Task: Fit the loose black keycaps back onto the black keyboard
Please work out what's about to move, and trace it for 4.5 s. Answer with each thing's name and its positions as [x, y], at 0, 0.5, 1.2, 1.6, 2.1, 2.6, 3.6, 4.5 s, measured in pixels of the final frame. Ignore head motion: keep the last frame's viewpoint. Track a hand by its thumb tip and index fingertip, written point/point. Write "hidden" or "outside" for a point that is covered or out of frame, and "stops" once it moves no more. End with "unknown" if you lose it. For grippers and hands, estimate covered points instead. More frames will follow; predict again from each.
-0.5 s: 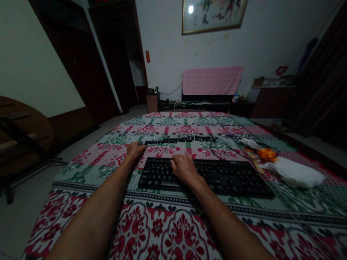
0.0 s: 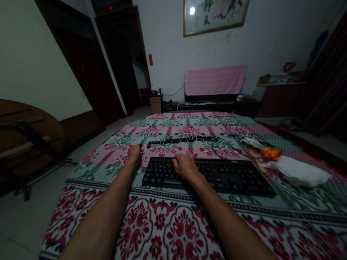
small black keycap: [143, 146] [143, 148] [139, 149] [138, 152] [144, 152] [147, 154] [151, 155] [151, 155]
right hand: [175, 160]/[175, 162] [175, 160]/[175, 163] [174, 160]/[175, 162] [174, 161]/[175, 163] [175, 160]/[175, 162] [175, 161]/[175, 163] [174, 161]/[174, 162] [168, 182]/[170, 160]

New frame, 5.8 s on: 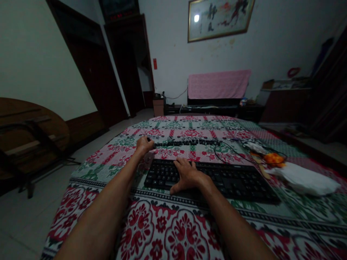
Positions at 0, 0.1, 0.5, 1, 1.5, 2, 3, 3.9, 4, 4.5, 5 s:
small black keycap: [149, 139] [150, 139] [147, 142] [144, 143] [153, 140] [156, 139] [160, 144] [151, 144] [151, 144] hidden hidden
left hand: [153, 143]/[152, 144] [153, 142]/[153, 144] [154, 145]/[153, 148] [150, 145]/[150, 147] [160, 142]/[158, 146] [164, 141]/[161, 143] [164, 147]/[165, 145] [154, 148]/[154, 145] [154, 148]/[154, 146] [154, 148]/[154, 145] [150, 141]/[150, 141]
right hand: [172, 193]/[173, 162] [172, 193]/[173, 162] [165, 173]/[168, 160] [163, 156]/[165, 156] [164, 151]/[163, 147] [165, 149]/[163, 150] [165, 146]/[163, 146] [170, 156]/[170, 156] stops

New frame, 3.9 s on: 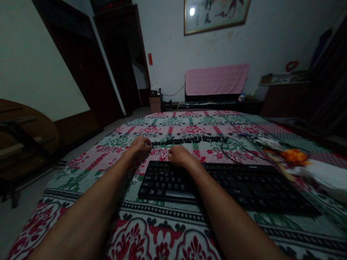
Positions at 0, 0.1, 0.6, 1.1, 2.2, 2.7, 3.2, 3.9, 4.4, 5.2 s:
small black keycap: hidden hidden hidden [141, 137] [149, 156] [152, 159] [152, 160] [154, 159] [155, 156] [163, 160]
left hand: [151, 147]/[150, 145] [150, 147]/[150, 145] [150, 148]/[150, 145] [145, 139]/[146, 139] [155, 164]/[156, 159] [158, 166]/[158, 162] [163, 168]/[161, 164] [164, 166]/[162, 164] [164, 162]/[161, 161] [165, 165]/[165, 165]

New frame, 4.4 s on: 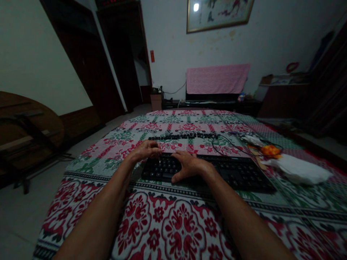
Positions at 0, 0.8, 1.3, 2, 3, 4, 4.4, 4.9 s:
small black keycap: [155, 147] [162, 151] [157, 147] hidden hidden hidden hidden hidden
left hand: [162, 152]/[160, 151] [163, 154]/[163, 154] [164, 152]/[162, 153] [159, 136]/[156, 136] [154, 138]/[154, 137] [146, 136]/[146, 135] stops

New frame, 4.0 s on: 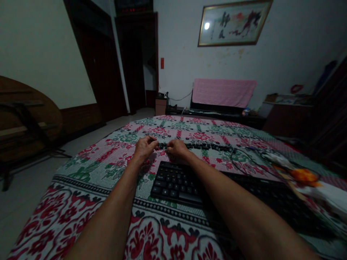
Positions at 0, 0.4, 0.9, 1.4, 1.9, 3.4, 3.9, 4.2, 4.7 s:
small black keycap: hidden [150, 141] [150, 141] [152, 141] [170, 151] [176, 161] [174, 158] stops
left hand: [158, 141]/[157, 140] [157, 142]/[156, 141] [158, 143]/[156, 141] [159, 143]/[158, 142] [177, 158]/[177, 156] [185, 170]/[183, 168] [182, 165]/[180, 164] [183, 163]/[180, 163] [185, 164]/[182, 163]
right hand: [169, 149]/[167, 149] [168, 149]/[166, 147] [167, 148]/[165, 147] [171, 146]/[169, 147] [197, 167]/[194, 171] stops

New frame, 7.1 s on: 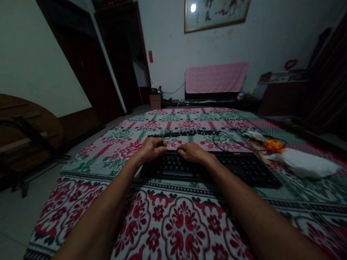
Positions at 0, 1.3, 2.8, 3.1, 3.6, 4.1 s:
left hand: [168, 150]/[167, 150] [167, 151]/[166, 152] [163, 147]/[162, 151] [164, 143]/[163, 145] [151, 140]/[150, 142] [147, 139]/[147, 140]
right hand: [179, 151]/[178, 154] [180, 154]/[178, 154] [179, 154]/[178, 153] [180, 154]/[177, 153] [173, 151]/[171, 150] [159, 159]/[158, 159]

